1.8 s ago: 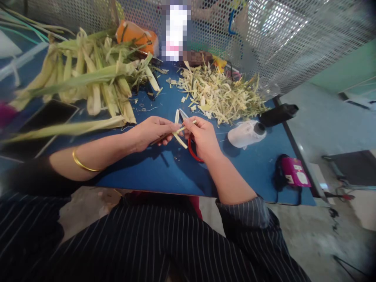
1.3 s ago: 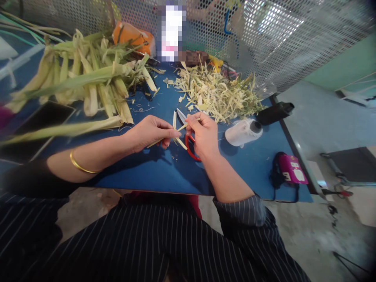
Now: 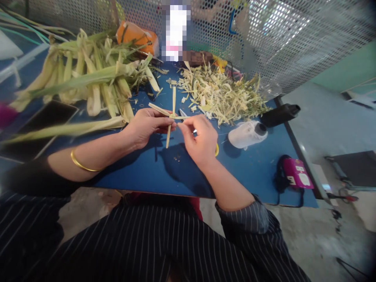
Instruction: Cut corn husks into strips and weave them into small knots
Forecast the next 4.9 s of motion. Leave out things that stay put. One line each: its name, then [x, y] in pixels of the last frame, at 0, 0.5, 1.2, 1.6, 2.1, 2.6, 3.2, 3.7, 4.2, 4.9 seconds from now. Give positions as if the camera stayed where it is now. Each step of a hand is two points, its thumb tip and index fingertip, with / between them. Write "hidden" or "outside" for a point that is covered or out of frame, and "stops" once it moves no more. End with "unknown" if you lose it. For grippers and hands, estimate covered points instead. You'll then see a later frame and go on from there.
woven corn husk strip knot: [173, 117] [174, 123] [176, 132] [177, 136] [178, 135] [175, 121] [173, 121] [175, 125] [175, 118] [178, 123]
left hand: [177, 121]/[176, 119] [178, 123]/[177, 122] [184, 133]/[177, 139] [183, 135]/[175, 144] [182, 133]/[179, 142] [174, 113]/[174, 121] [174, 120]/[173, 121] [175, 125]/[177, 125] [179, 120]/[182, 118] [181, 120]/[180, 124]
right hand: [180, 125]/[181, 129] [176, 130]/[180, 140] [184, 119]/[183, 128] [188, 117]/[188, 117] [188, 118]/[187, 124] [174, 128]/[173, 135] [177, 127]/[175, 130] [177, 126]/[175, 131] [195, 115]/[189, 112] [192, 116]/[189, 119]

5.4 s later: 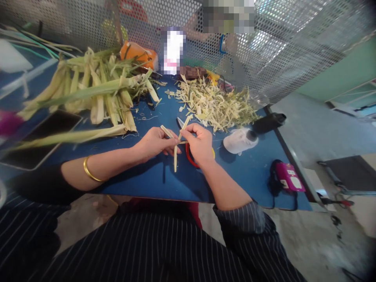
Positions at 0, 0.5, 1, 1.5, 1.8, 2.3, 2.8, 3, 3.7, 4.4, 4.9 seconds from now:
woven corn husk strip knot: [177, 141] [177, 128] [175, 129] [170, 128] [172, 134] [177, 143] [172, 135] [171, 128] [174, 129] stops
left hand: [184, 141]/[181, 143] [179, 130]/[181, 125] [178, 129]/[176, 129] [176, 129]/[173, 129] [179, 132]/[175, 134] [182, 140]/[176, 149] [176, 130]/[169, 143] [173, 123]/[171, 133] [176, 130]/[179, 132] [176, 133]/[180, 131] [178, 134]/[179, 134]
right hand: [182, 130]/[183, 135] [177, 133]/[178, 137] [180, 133]/[179, 138] [175, 137]/[176, 142] [181, 126]/[181, 134] [180, 129]/[181, 127] [180, 123]/[180, 126] [180, 126]/[178, 127] [176, 135]/[176, 139] [169, 143]/[163, 141] [180, 133]/[182, 137]

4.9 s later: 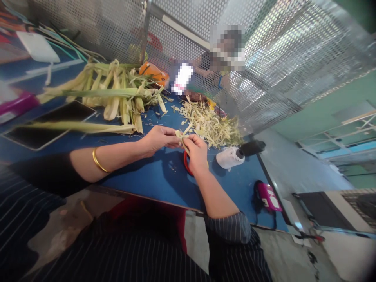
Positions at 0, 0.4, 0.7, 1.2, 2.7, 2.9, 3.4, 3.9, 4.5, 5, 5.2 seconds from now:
woven corn husk strip knot: [180, 136] [178, 133] [176, 134] [182, 138] [180, 136] [180, 137] [179, 140] [178, 142] [178, 141] [177, 145] [179, 149]
left hand: [184, 139]/[184, 140] [179, 134]/[178, 135] [179, 136]/[177, 137] [184, 144]/[184, 143] [179, 139]/[177, 135] [180, 140]/[178, 136] [180, 142]/[178, 138] [178, 145]/[179, 139] [180, 146]/[180, 144] [178, 148]/[181, 148] [180, 152]/[180, 154]
right hand: [184, 139]/[185, 143] [183, 137]/[186, 133] [179, 141]/[174, 140] [183, 137]/[186, 143] [187, 135]/[184, 132] [186, 136]/[186, 135] [181, 140]/[182, 140] [179, 143]/[182, 136] [177, 144]/[181, 138] [178, 142]/[179, 141] [181, 140]/[181, 143]

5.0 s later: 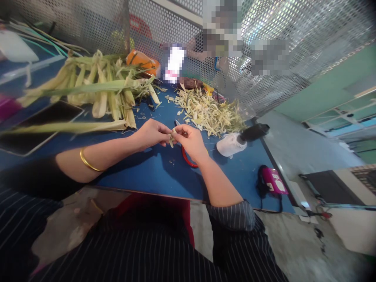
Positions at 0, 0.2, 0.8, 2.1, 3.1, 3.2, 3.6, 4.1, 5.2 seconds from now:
woven corn husk strip knot: [172, 137] [174, 141] [176, 141] [172, 127] [173, 126] [174, 127] [174, 130] [175, 138] [171, 127]
left hand: [173, 140]/[177, 140] [175, 144]/[175, 146] [178, 146]/[174, 150] [174, 129]/[171, 132] [175, 125]/[173, 127] [175, 125]/[174, 126] [176, 128]/[175, 128] [179, 137]/[177, 138] [174, 126]/[170, 127]
right hand: [173, 134]/[174, 132] [176, 131]/[176, 134] [175, 130]/[176, 134] [171, 139]/[163, 138] [168, 140]/[165, 138] [167, 140]/[167, 141] [178, 129]/[176, 130] [180, 126]/[183, 134] [177, 129]/[178, 138]

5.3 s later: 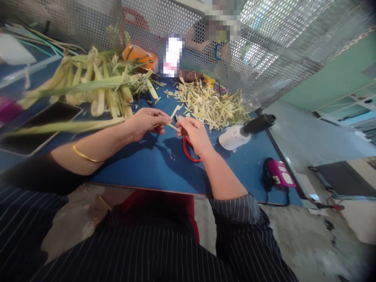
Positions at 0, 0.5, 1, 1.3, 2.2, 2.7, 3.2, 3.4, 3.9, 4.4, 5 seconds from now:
woven corn husk strip knot: [169, 122] [173, 129] [174, 136] [173, 138] [175, 132] [176, 134] [171, 115] [172, 116] [170, 119] [171, 119] [170, 124]
left hand: [174, 122]/[170, 124] [177, 125]/[174, 127] [179, 132]/[177, 137] [179, 136]/[175, 140] [180, 132]/[175, 136] [180, 135]/[178, 139] [175, 120]/[174, 114] [175, 122]/[175, 116] [173, 122]/[173, 117] [172, 120]/[172, 122] [174, 125]/[173, 127]
right hand: [177, 119]/[178, 129] [180, 120]/[181, 123] [174, 126]/[175, 128] [175, 123]/[177, 128] [177, 121]/[181, 128] [182, 119]/[186, 128] [169, 124]/[171, 135] [167, 127]/[166, 135] [165, 132]/[167, 141] [173, 123]/[175, 133] [171, 128]/[173, 137]

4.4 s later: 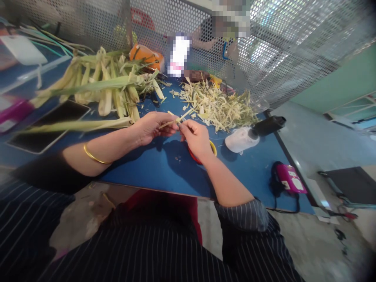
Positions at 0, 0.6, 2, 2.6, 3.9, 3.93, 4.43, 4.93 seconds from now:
woven corn husk strip knot: [178, 120] [177, 125] [177, 121] [178, 122] [175, 122] [174, 122] [175, 127] [175, 135]
left hand: [179, 121]/[178, 123] [180, 126]/[179, 128] [177, 120]/[178, 124] [176, 120]/[179, 122] [178, 122]/[178, 123] [178, 123]/[178, 123] [181, 127]/[181, 127] [175, 134]/[179, 138]
right hand: [179, 124]/[181, 134] [178, 129]/[179, 138] [198, 113]/[193, 113] [180, 124]/[179, 134] [178, 130]/[176, 133] [176, 131]/[175, 135] [182, 125]/[182, 129] [181, 126]/[180, 129]

